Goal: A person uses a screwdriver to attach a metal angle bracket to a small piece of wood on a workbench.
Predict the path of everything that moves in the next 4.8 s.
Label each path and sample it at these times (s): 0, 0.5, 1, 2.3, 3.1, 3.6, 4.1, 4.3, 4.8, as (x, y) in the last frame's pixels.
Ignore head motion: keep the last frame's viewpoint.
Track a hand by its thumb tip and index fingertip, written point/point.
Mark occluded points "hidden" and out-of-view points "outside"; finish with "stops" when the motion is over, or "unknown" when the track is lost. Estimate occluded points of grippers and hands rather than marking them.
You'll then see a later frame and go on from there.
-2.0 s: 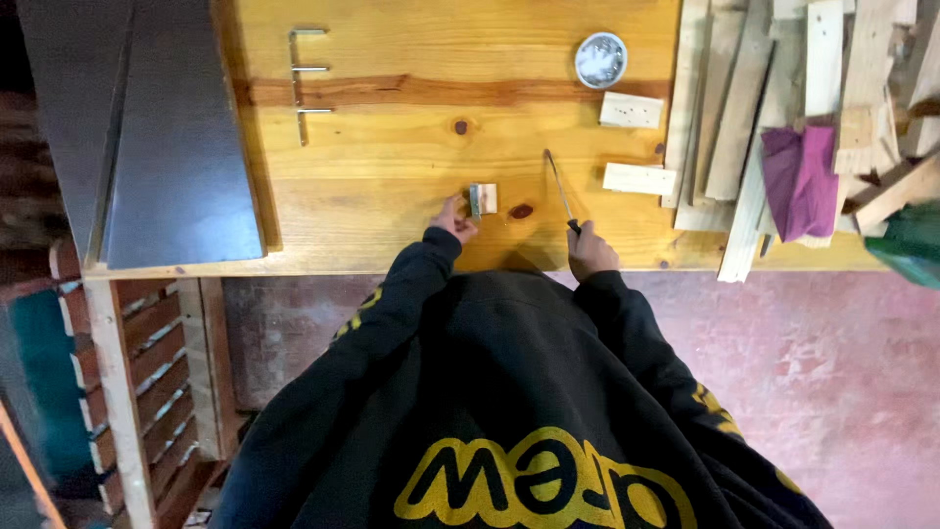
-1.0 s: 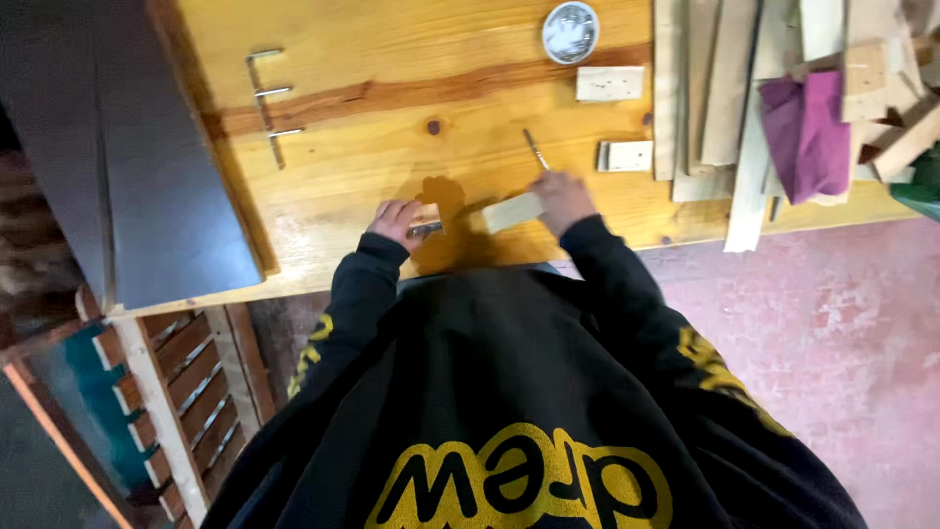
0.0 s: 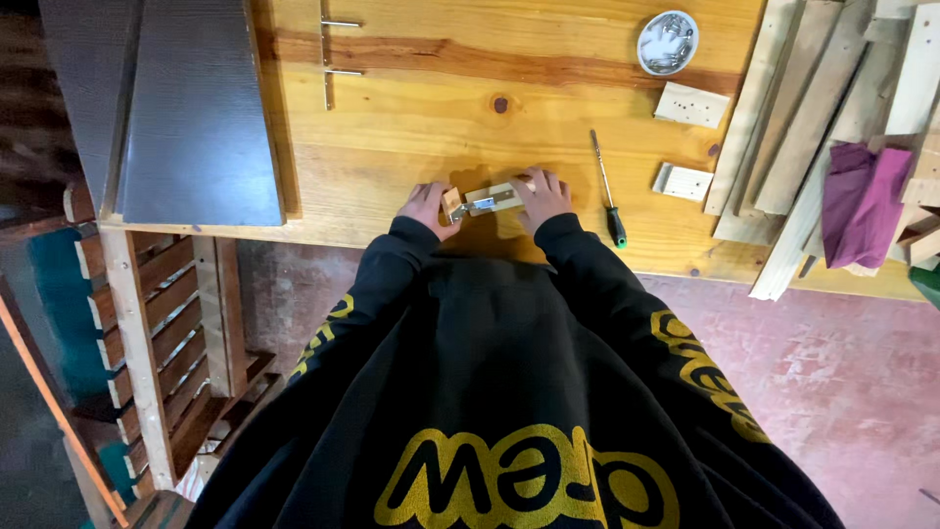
small wood block with metal bracket: (454, 204) (458, 205) (462, 203) (466, 201) (467, 188) (478, 154) stops
flat rectangular pale wood piece: (496, 197) (496, 197) (493, 196) (496, 190) (500, 181) (510, 144) stops
left hand: (460, 225)/(450, 187) (466, 220)/(455, 184) (473, 226)/(451, 164) (475, 221)/(484, 199) (463, 199)/(460, 161) (475, 168)/(480, 128) (475, 164)/(474, 128) stops
right hand: (521, 215)/(514, 183) (514, 206)/(512, 182) (510, 203)/(504, 192) (503, 204)/(496, 202) (505, 193)/(498, 192) (526, 159)/(510, 156) (521, 158)/(505, 154) (517, 160)/(505, 152) (526, 158)/(508, 153)

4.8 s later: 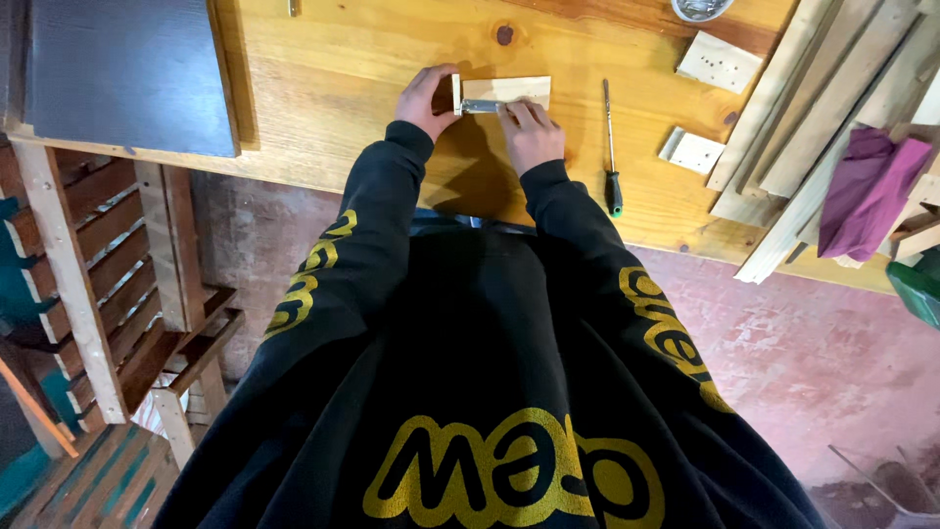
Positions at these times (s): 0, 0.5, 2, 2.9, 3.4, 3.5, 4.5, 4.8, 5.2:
small wood block with metal bracket: (460, 98) (460, 99) (459, 95) (459, 93) (460, 92) (461, 92) (466, 90) (486, 81) (491, 76)
flat rectangular pale wood piece: (507, 93) (506, 92) (504, 93) (502, 90) (503, 89) (503, 89) (505, 100) (490, 120) (493, 112)
left hand: (460, 112)/(458, 69) (461, 112)/(458, 70) (457, 108)/(457, 66) (479, 143)/(476, 123) (467, 137)/(481, 93) (470, 139)/(482, 95) (478, 143)/(481, 99) (472, 138)/(481, 102) (467, 133)/(484, 97)
right hand: (521, 112)/(501, 104) (514, 107)/(500, 108) (512, 109)/(496, 106) (516, 112)/(493, 104) (512, 107)/(498, 108) (503, 106)/(493, 105) (505, 116)/(506, 75) (502, 152)/(503, 108) (492, 147)/(486, 130)

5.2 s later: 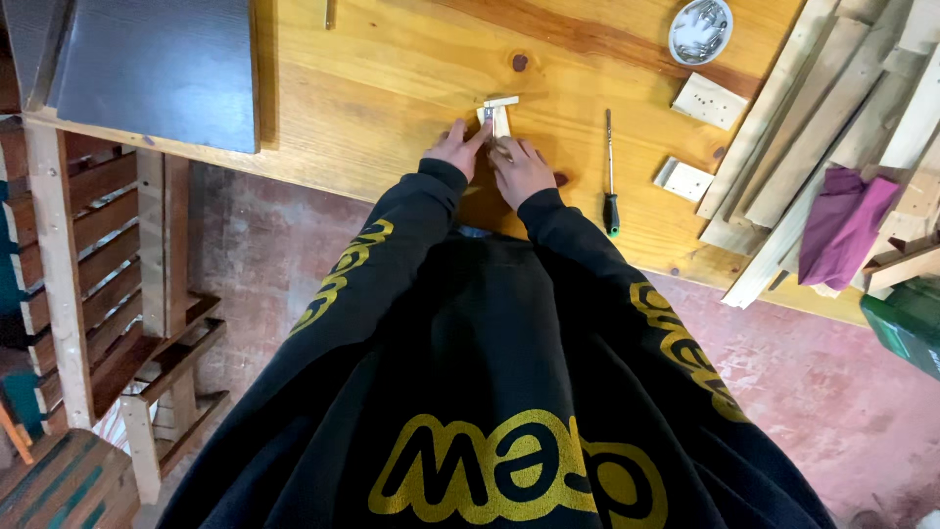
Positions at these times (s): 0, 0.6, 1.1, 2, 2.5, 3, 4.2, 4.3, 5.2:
small wood block with metal bracket: (498, 104) (499, 104) (498, 101) (498, 97) (502, 102) (475, 96) (425, 134) (424, 133) (450, 130)
flat rectangular pale wood piece: (498, 137) (498, 135) (496, 135) (496, 141) (498, 144) (519, 126) (494, 131) (486, 138) (480, 133)
left hand: (472, 155)/(491, 123) (471, 159)/(490, 132) (474, 163)/(491, 126) (475, 158)/(485, 132) (472, 119)/(478, 76) (473, 97)/(470, 85) (423, 136)/(418, 118) (424, 134)/(418, 116) (448, 130)/(450, 111)
right hand: (495, 169)/(491, 153) (502, 165)/(496, 155) (505, 159)/(503, 153) (501, 105)/(508, 86) (500, 150)/(537, 112) (526, 160)/(547, 130) (480, 143)/(533, 119) (490, 170)/(509, 136) (500, 155)/(505, 117)

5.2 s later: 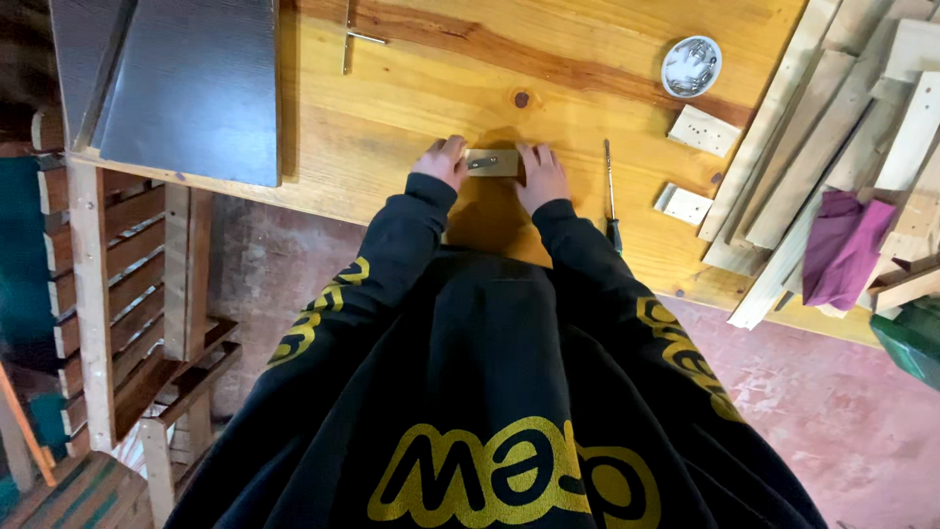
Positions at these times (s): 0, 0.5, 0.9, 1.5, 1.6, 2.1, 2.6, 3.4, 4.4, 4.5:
small wood block with metal bracket: (466, 159) (475, 165) (470, 177) (471, 155) (475, 154) (474, 154) (449, 160) (483, 127) stops
flat rectangular pale wood piece: (493, 162) (494, 167) (491, 164) (491, 165) (495, 162) (495, 165) (512, 149) (517, 141) (530, 135) (529, 134)
left hand: (463, 159)/(466, 142) (478, 161)/(474, 145) (483, 210)/(489, 152) (474, 171)/(481, 130) (478, 170)/(484, 129) (475, 169)/(482, 125) (458, 174)/(451, 138) (488, 144)/(487, 101) (477, 157)/(472, 155) (484, 163)/(479, 152)
right hand: (513, 181)/(518, 146) (508, 180)/(507, 161) (499, 172)/(505, 166) (510, 162)/(515, 159) (510, 170)/(519, 161) (508, 167)/(514, 162) (504, 189)/(528, 171) (519, 159)/(530, 127) (534, 150)/(516, 137) (532, 147)/(517, 135)

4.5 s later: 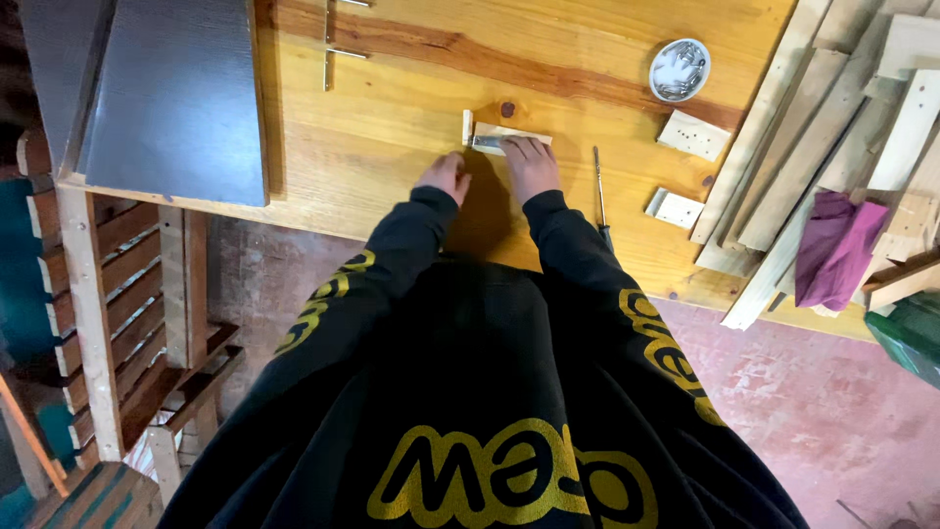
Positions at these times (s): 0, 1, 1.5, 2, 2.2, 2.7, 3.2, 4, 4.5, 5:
left hand: (468, 170)/(463, 159) (475, 151)/(480, 96) (488, 195)/(490, 154) (479, 194)/(495, 149) (479, 195)/(496, 149) (480, 189)/(493, 145) (502, 177)/(484, 151) (495, 191)/(487, 165) (494, 192)/(495, 167) (486, 186)/(487, 189)
right hand: (515, 154)/(499, 143) (506, 154)/(504, 155) (504, 152)/(501, 154) (504, 153)/(501, 154) (503, 152)/(501, 154) (503, 151)/(501, 152) (670, 83)/(663, 69) (601, 105)/(604, 98) (507, 157)/(505, 160) (510, 157)/(515, 161)

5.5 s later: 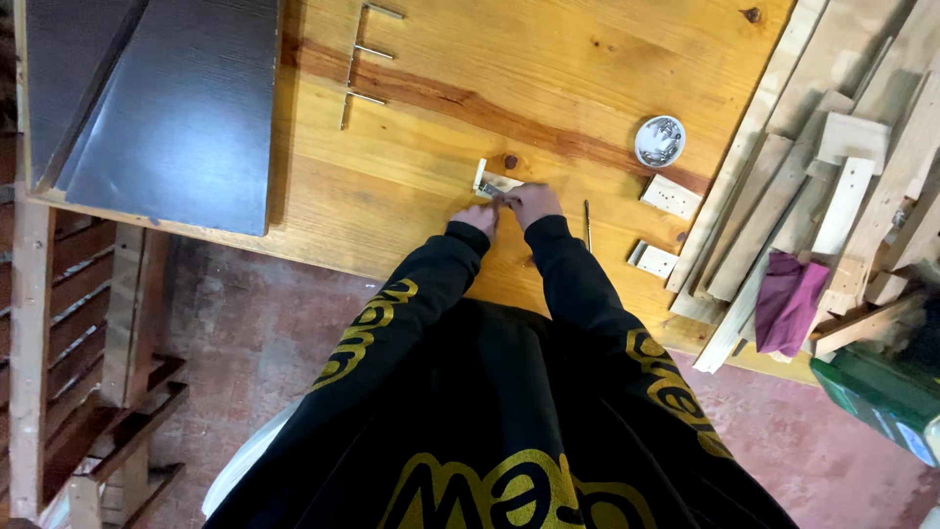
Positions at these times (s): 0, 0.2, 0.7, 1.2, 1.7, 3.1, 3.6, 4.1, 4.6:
screwdriver with black and green handle: (587, 235) (587, 235) (587, 235) (587, 235) (587, 235) (587, 235) (587, 235) (606, 249) (585, 241)
left hand: (496, 223)/(492, 216) (499, 210)/(493, 205) (497, 203)/(494, 196) (501, 199)/(500, 185) (501, 203)/(496, 184) (504, 199)/(503, 178) (504, 195)/(507, 180) stops
right hand: (508, 195)/(507, 204) (507, 199)/(502, 200) (504, 200)/(501, 201) (563, 209)/(583, 195) (496, 213)/(524, 158) (523, 211)/(535, 169) (526, 200)/(524, 170) (584, 267)/(625, 265) (580, 258)/(594, 253)

